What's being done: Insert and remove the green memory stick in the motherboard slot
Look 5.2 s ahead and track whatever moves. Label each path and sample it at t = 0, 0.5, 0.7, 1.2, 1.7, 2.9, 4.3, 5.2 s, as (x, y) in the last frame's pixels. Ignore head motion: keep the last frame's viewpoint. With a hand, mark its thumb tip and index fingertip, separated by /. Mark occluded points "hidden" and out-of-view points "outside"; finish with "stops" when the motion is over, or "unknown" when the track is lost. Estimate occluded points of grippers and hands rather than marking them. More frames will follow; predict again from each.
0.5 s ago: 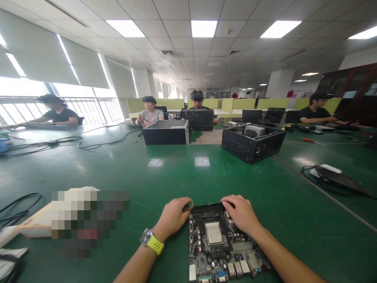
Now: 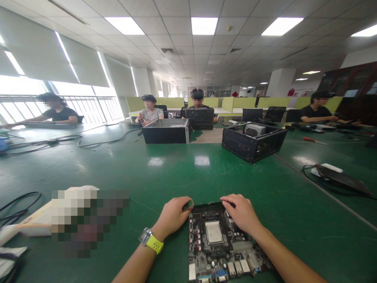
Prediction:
black motherboard: (224, 241) (228, 235) (230, 232) (265, 187) (229, 243) (228, 243) (226, 245) (266, 188)
left hand: (191, 207)/(192, 210) (184, 197)/(187, 196) (184, 198)/(187, 197) (188, 202)/(190, 201) (195, 210)/(198, 205) (193, 208)/(199, 207) (192, 204)/(196, 200) (189, 201)/(193, 199)
right hand: (225, 202)/(220, 200) (184, 273)/(193, 266) (188, 268)/(197, 260) (242, 200)/(244, 203) (228, 203)/(225, 200) (226, 206)/(220, 205) (210, 241)/(206, 234) (244, 200)/(245, 202)

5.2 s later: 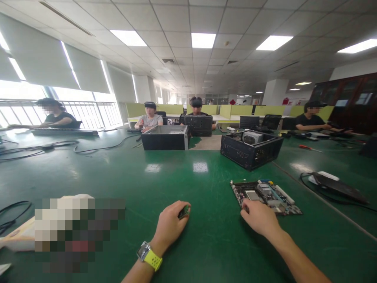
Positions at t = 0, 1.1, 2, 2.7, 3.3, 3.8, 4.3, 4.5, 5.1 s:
black motherboard: (265, 197) (232, 252) (232, 252) (232, 252) (232, 252) (236, 246) (263, 197) (248, 222) (231, 237)
green memory stick: (246, 183) (212, 215) (211, 214) (212, 214) (212, 215) (213, 212) (213, 212) (213, 212) (245, 175)
left hand: (187, 211)/(192, 209) (193, 222)/(198, 218) (193, 223)/(197, 220) (194, 223)/(199, 219) (196, 221)/(200, 216) (196, 215)/(197, 209) (195, 214)/(192, 216) (198, 216)/(193, 218) (192, 232)/(209, 212)
right hand: (244, 210)/(244, 212) (227, 214)/(224, 214) (228, 213)/(224, 214) (228, 213)/(223, 214) (227, 213)/(221, 207) outside (242, 209)/(243, 214) (218, 237)/(219, 241) (253, 177)/(248, 172)

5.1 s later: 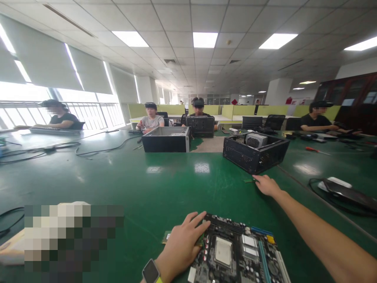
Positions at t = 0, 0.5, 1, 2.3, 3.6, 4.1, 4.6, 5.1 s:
black motherboard: (237, 253) (237, 250) (235, 261) (237, 263) (237, 263) (241, 260) (266, 218) (255, 246)
green memory stick: (250, 180) (252, 181) (215, 222) (215, 221) (214, 222) (218, 221) stops
left hand: (194, 245)/(212, 223) (201, 241)/(211, 222) (201, 233)/(207, 216) (197, 231)/(202, 225) (196, 230)/(202, 222) (192, 217)/(195, 212) (192, 219)/(195, 214) (197, 223)/(200, 214)
right hand: (258, 182)/(253, 176) (257, 183)/(257, 182) (225, 224)/(218, 227) (231, 222)/(224, 220) (230, 222)/(223, 218) outside/(202, 281) (239, 231)/(239, 233) (228, 236)/(225, 233)

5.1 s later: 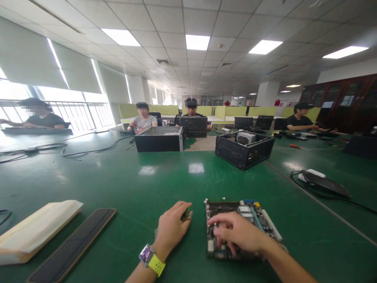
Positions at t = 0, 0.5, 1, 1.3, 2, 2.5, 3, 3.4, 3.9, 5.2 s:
black motherboard: (240, 228) (230, 241) (227, 251) (228, 251) (231, 246) (231, 244) (264, 190) (230, 234) (228, 243) (226, 252)
green memory stick: (223, 204) (211, 210) (208, 214) (209, 215) (212, 213) (212, 213) (212, 213) (212, 213) (210, 210) (206, 216)
left hand: (189, 213)/(193, 205) (193, 219)/(197, 208) (191, 223)/(197, 220) (190, 225)/(196, 221) (190, 224)/(196, 221) (193, 214)/(194, 208) (192, 213)/(194, 208) (194, 218)/(198, 206) (195, 219)/(198, 207) (188, 224)/(193, 225)
right hand: (217, 222)/(215, 220) (226, 213)/(221, 213) (223, 213)/(218, 214) (223, 214)/(218, 214) outside/(193, 272) outside/(196, 278) (246, 201)/(247, 204) (220, 212)/(216, 213) (225, 210)/(222, 209) (222, 213)/(217, 215)

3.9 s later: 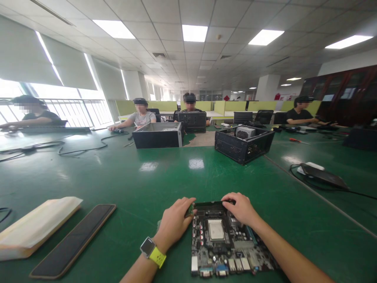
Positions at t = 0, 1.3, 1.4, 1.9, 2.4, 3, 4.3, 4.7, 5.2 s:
black motherboard: (227, 236) (225, 244) (225, 245) (228, 241) (241, 214) (242, 224) (235, 236) stops
green memory stick: (210, 204) (205, 210) (205, 210) (223, 196) (223, 196) (223, 196) (214, 204) stops
left hand: (194, 213)/(197, 202) (187, 218)/(193, 219) (187, 217)/(194, 217) (185, 210)/(191, 207) (186, 209)/(191, 207) (191, 209)/(194, 206) (199, 219)/(205, 212) (201, 223)/(208, 212) (200, 222)/(208, 211)
right hand: (224, 203)/(221, 203) (221, 206)/(217, 208) (221, 207)/(217, 208) (198, 249)/(202, 243) (213, 231)/(215, 233) (219, 228)/(219, 234) (229, 202)/(226, 202) (231, 203)/(226, 202) (231, 200)/(225, 200)

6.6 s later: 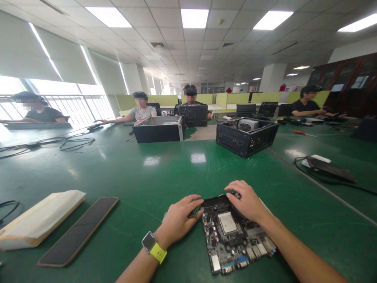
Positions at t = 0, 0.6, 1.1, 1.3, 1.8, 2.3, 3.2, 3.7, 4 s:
black motherboard: (236, 230) (240, 222) (262, 176) (260, 188) (231, 230) stops
green memory stick: (215, 198) (242, 168) (242, 168) (242, 168) (242, 168) (213, 198) stops
left hand: (200, 213)/(205, 203) (194, 205)/(198, 200) (195, 206)/(199, 201) (196, 206)/(199, 201) (198, 211)/(201, 205) (198, 211)/(201, 204) (202, 216)/(207, 205) stops
right hand: (228, 196)/(224, 194) (209, 258)/(214, 252) (250, 188)/(251, 191) (236, 204)/(240, 206) (228, 198)/(223, 193) (228, 198)/(225, 200) stops

